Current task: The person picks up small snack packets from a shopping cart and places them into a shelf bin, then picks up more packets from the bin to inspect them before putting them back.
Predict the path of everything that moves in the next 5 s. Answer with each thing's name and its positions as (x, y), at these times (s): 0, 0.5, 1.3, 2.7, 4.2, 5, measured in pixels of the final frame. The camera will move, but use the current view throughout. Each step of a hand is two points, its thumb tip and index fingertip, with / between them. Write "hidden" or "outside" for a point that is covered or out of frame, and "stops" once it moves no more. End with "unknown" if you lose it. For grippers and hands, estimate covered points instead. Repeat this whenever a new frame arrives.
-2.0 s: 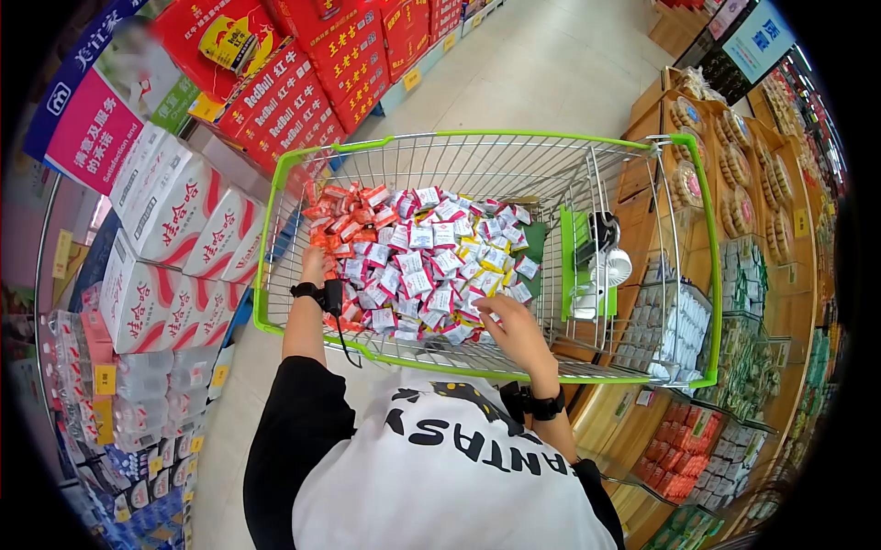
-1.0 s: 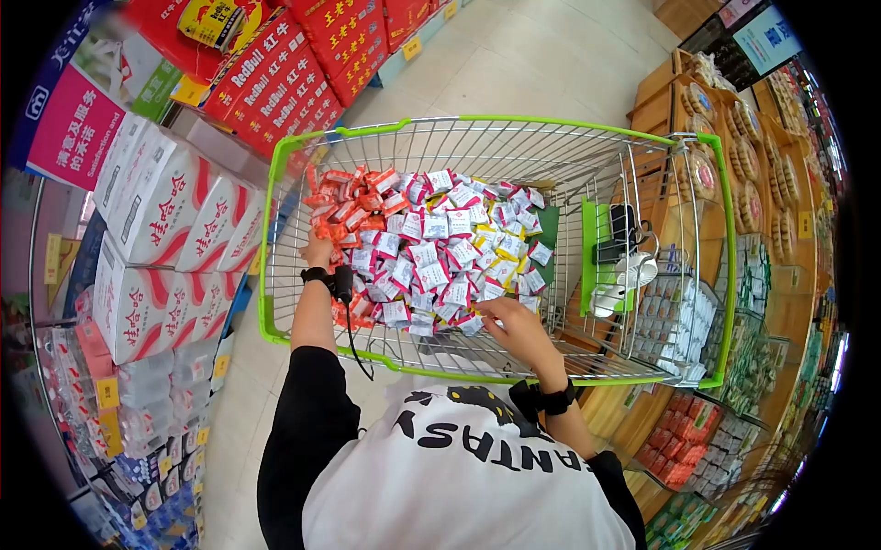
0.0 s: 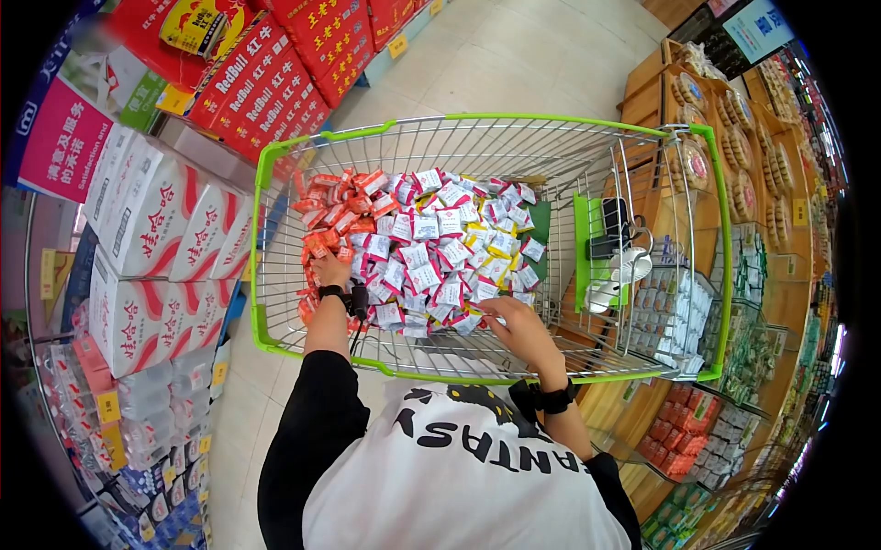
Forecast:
bunch of orange snack packets: (325, 249) (326, 244) (328, 242) (659, 373) (668, 485) (703, 459)
left hand: (348, 254)/(325, 246) (343, 244)/(331, 235) (347, 246)/(333, 237) (639, 387)/(655, 384) (667, 479)/(669, 486) (699, 456)/(711, 451)
right hand: (489, 317)/(484, 305) (492, 318)/(489, 305) (498, 320)/(493, 307) (657, 379)/(656, 368) (656, 486)/(670, 468) (694, 458)/(705, 456)

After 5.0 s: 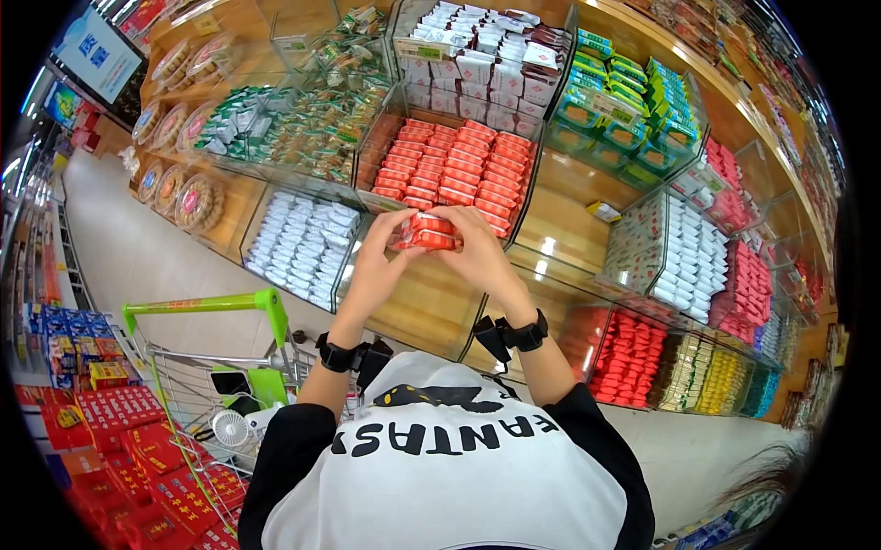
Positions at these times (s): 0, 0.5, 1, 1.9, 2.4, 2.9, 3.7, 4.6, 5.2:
bunch of orange snack packets: (428, 232) (442, 197) (449, 201) (448, 207) (450, 207) (452, 210) (448, 212) (448, 212) hidden
left hand: (423, 247)/(415, 210) (433, 205)/(430, 174) (432, 210)/(432, 183) (434, 203)/(436, 191) (434, 202)/(437, 188) (432, 198)/(437, 192) (400, 247)/(397, 246) (339, 390)/(346, 384) (319, 437)/(320, 430)
right hand: (433, 249)/(434, 211) (449, 210)/(448, 178) (455, 211)/(457, 185) (463, 213)/(458, 200) (462, 212)/(459, 199) (462, 214)/(461, 202) (442, 243)/(438, 233) (378, 390)/(365, 379) (354, 427)/(337, 418)

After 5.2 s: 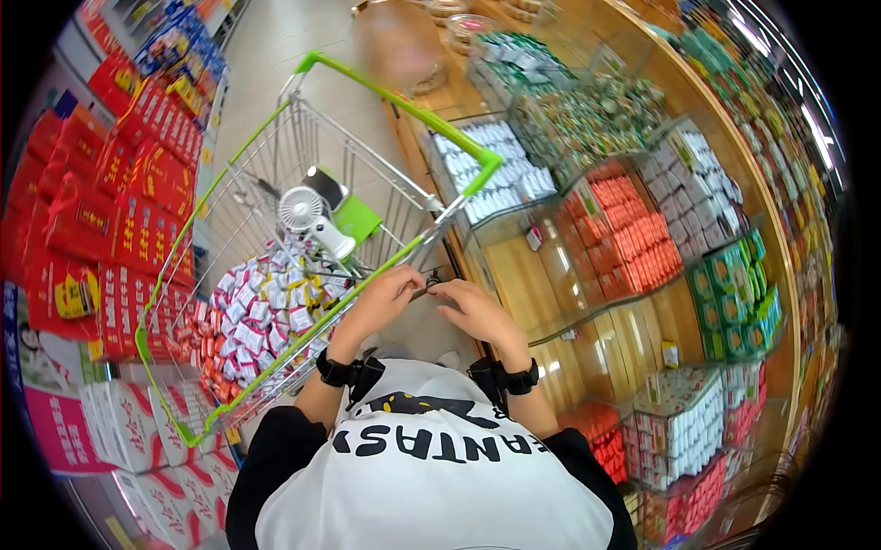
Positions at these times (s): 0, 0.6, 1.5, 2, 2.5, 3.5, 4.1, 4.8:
bunch of orange snack packets: hidden hidden hidden hidden (208, 324) (220, 328) (199, 303) (218, 286)
left hand: (409, 284)/(418, 281) (259, 292)/(262, 288) (217, 344)/(219, 346) (217, 340)/(217, 333) (217, 328)/(211, 316) (225, 331)/(219, 321) (199, 305)/(195, 294) (212, 295)/(189, 276)
right hand: (442, 307)/(436, 288) (298, 310)/(290, 302) (238, 323)/(233, 317) (249, 323)/(245, 319) (251, 327)/(247, 322) (252, 323)/(248, 314) (233, 310)/(225, 299) (227, 285)/(233, 268)

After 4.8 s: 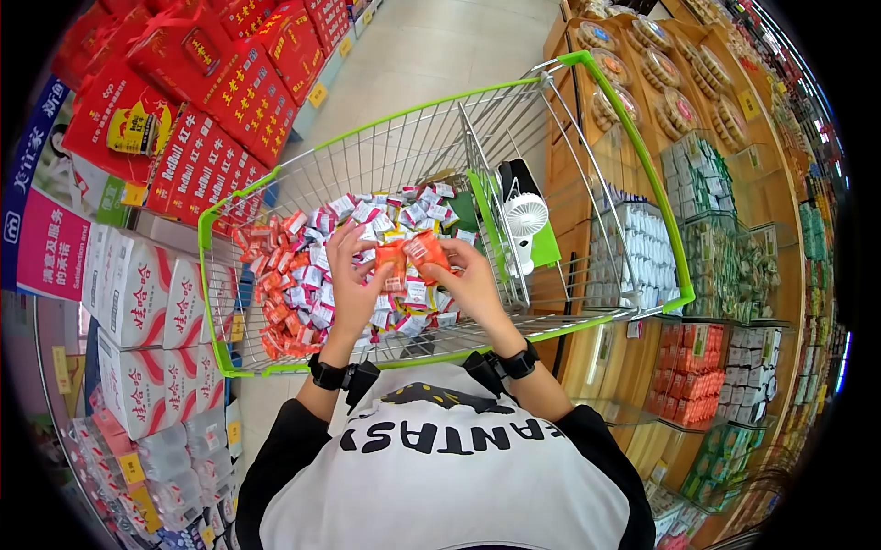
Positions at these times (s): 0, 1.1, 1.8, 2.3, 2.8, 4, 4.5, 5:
bunch of orange snack packets: (407, 260) (422, 280) (537, 351) (618, 389) (679, 403) (769, 377) (745, 360) (729, 354)
left hand: (391, 264)/(371, 226) (410, 261)/(419, 246) (542, 347)/(554, 309) (619, 384)/(635, 341) (670, 413)/(688, 377) (766, 370)/(779, 357) (737, 356)/(751, 348) (722, 357)/(734, 345)
right hand: (423, 266)/(432, 244) (431, 290)/(435, 258) (543, 357)/(550, 317) (623, 395)/(639, 359) (670, 416)/(687, 397) (762, 381)/(774, 379) (739, 363)/(750, 361) (724, 365)/(737, 358)

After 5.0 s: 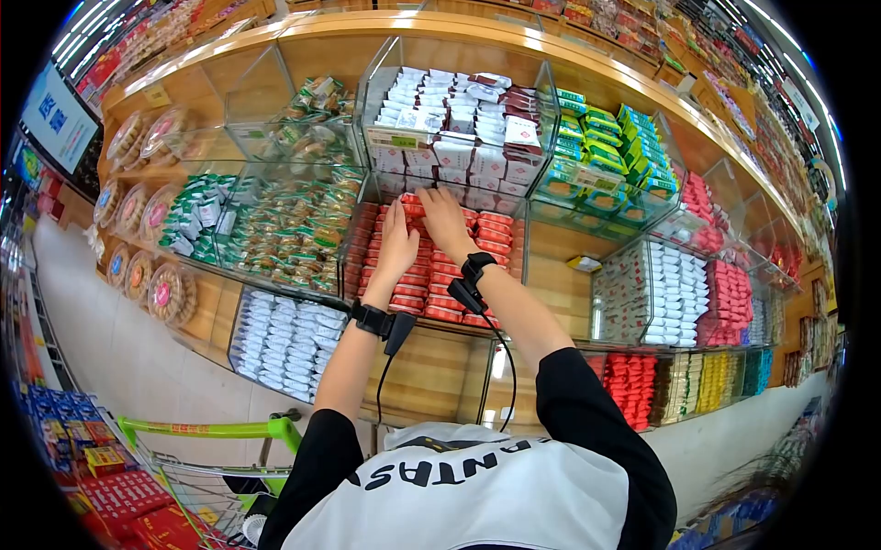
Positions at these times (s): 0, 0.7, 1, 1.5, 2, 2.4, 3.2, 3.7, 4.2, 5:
left hand: (414, 227)/(398, 195) (420, 217)/(407, 198) (417, 217)/(407, 200) (411, 219)/(404, 200) (388, 278)/(392, 264) (380, 322)/(386, 313) (380, 440)/(383, 431) (354, 517)/(353, 509) (313, 534)/(312, 526) outside
right hand: (429, 212)/(420, 189) (434, 218)/(428, 200) (434, 216)/(431, 207) (433, 217)/(435, 215) (433, 225)/(428, 206) (414, 331)/(399, 317) (406, 473)/(390, 466) (386, 537)/(366, 540) (359, 545)/(345, 548) outside

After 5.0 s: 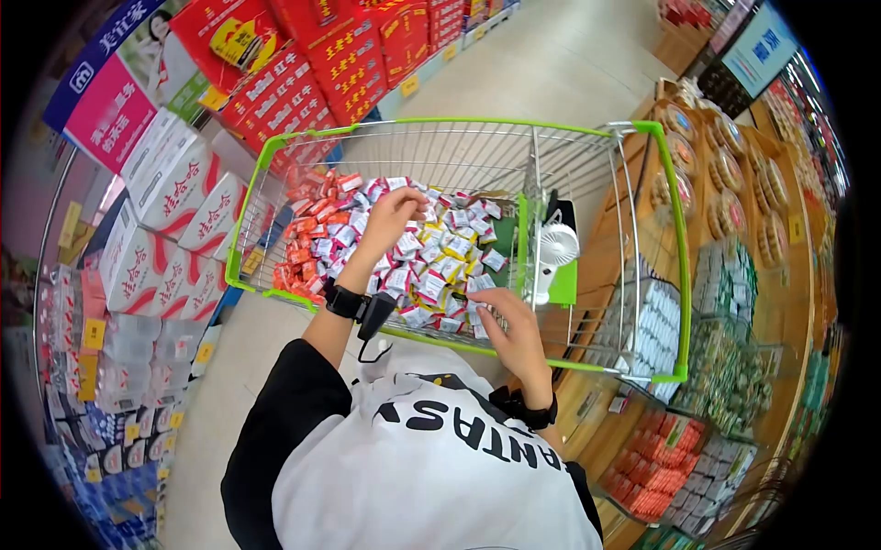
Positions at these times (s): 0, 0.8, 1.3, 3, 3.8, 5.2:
bunch of orange snack packets: hidden hidden (309, 257) (307, 229) (319, 234) (656, 395)
left hand: (414, 199)/(423, 197) (318, 261)/(316, 263) (313, 251)/(308, 248) (311, 219)/(310, 218) (329, 224)/(330, 233) (635, 419)/(657, 411)
right hand: (483, 307)/(477, 295) (421, 271)/(413, 260) (416, 270)/(410, 259) (441, 284)/(438, 273) (450, 285)/(449, 272) (626, 419)/(672, 397)

